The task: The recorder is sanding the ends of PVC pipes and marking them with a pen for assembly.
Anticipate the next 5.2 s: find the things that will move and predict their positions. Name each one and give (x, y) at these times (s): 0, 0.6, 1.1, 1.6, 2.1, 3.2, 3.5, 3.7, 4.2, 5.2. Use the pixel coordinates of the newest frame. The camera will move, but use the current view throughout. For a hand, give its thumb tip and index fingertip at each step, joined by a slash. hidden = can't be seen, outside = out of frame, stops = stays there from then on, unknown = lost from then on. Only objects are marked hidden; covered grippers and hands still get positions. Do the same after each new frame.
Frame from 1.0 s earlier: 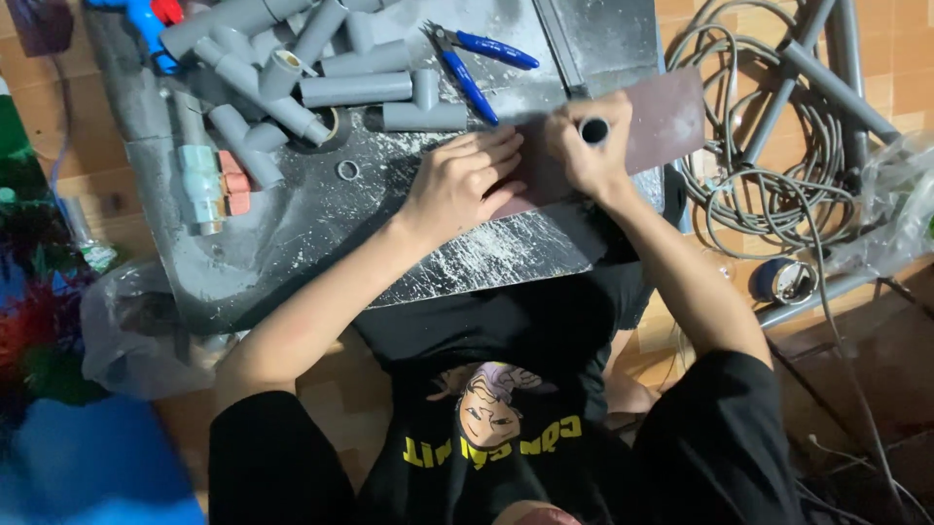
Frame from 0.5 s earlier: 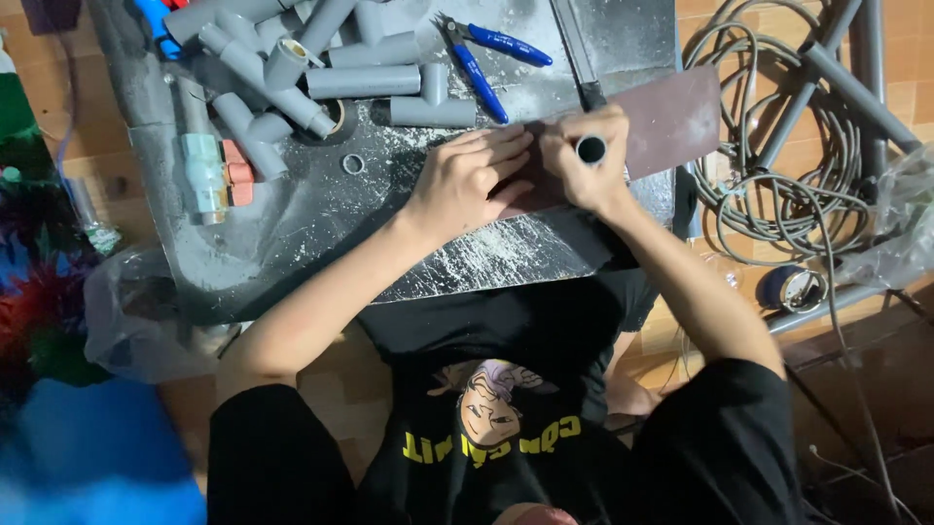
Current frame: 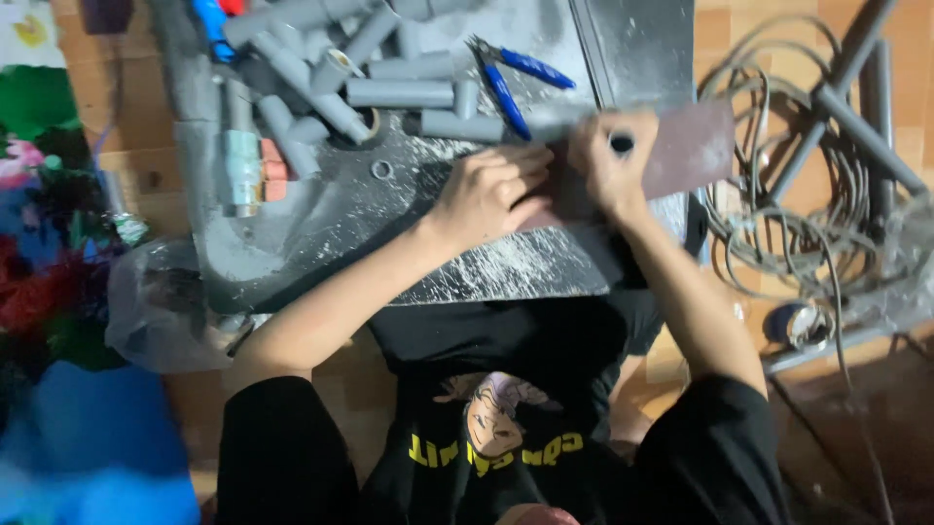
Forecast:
short grey PVC pipe: (620, 146) (622, 135) (632, 140) (617, 174) (619, 134) (604, 185) (607, 170) (626, 140) (604, 185) (597, 192)
right hand: (594, 115)/(602, 151) (590, 113)/(590, 149) (594, 133)/(599, 164) (582, 149)/(593, 179) (586, 123)/(588, 157) (575, 159)/(585, 187) (580, 146)/(590, 176) (590, 134)/(593, 166) (568, 168)/(580, 190) (561, 179)/(565, 194)

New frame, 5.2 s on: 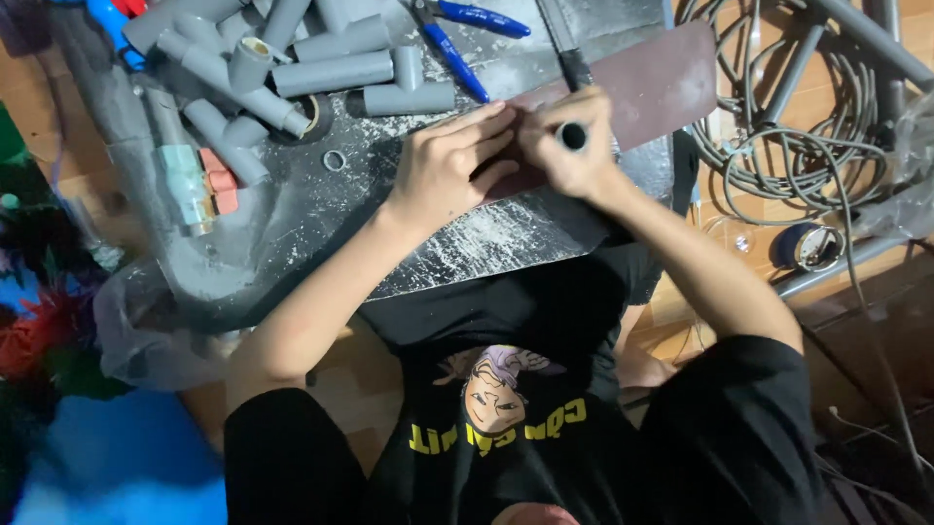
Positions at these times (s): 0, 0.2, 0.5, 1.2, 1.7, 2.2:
short grey PVC pipe: (571, 136) (574, 92) (576, 93) (607, 124) (545, 119) (529, 113)
left hand: (509, 166)/(508, 136) (509, 167)/(503, 143) (512, 170)/(503, 142) (505, 155)/(505, 138) (480, 128)/(475, 106) (473, 125)/(471, 102)
right hand: (529, 127)/(538, 143) (543, 70)/(549, 107) (541, 72)/(547, 106) (660, 100)/(622, 135) (555, 136)/(557, 104) (531, 122)/(537, 97)

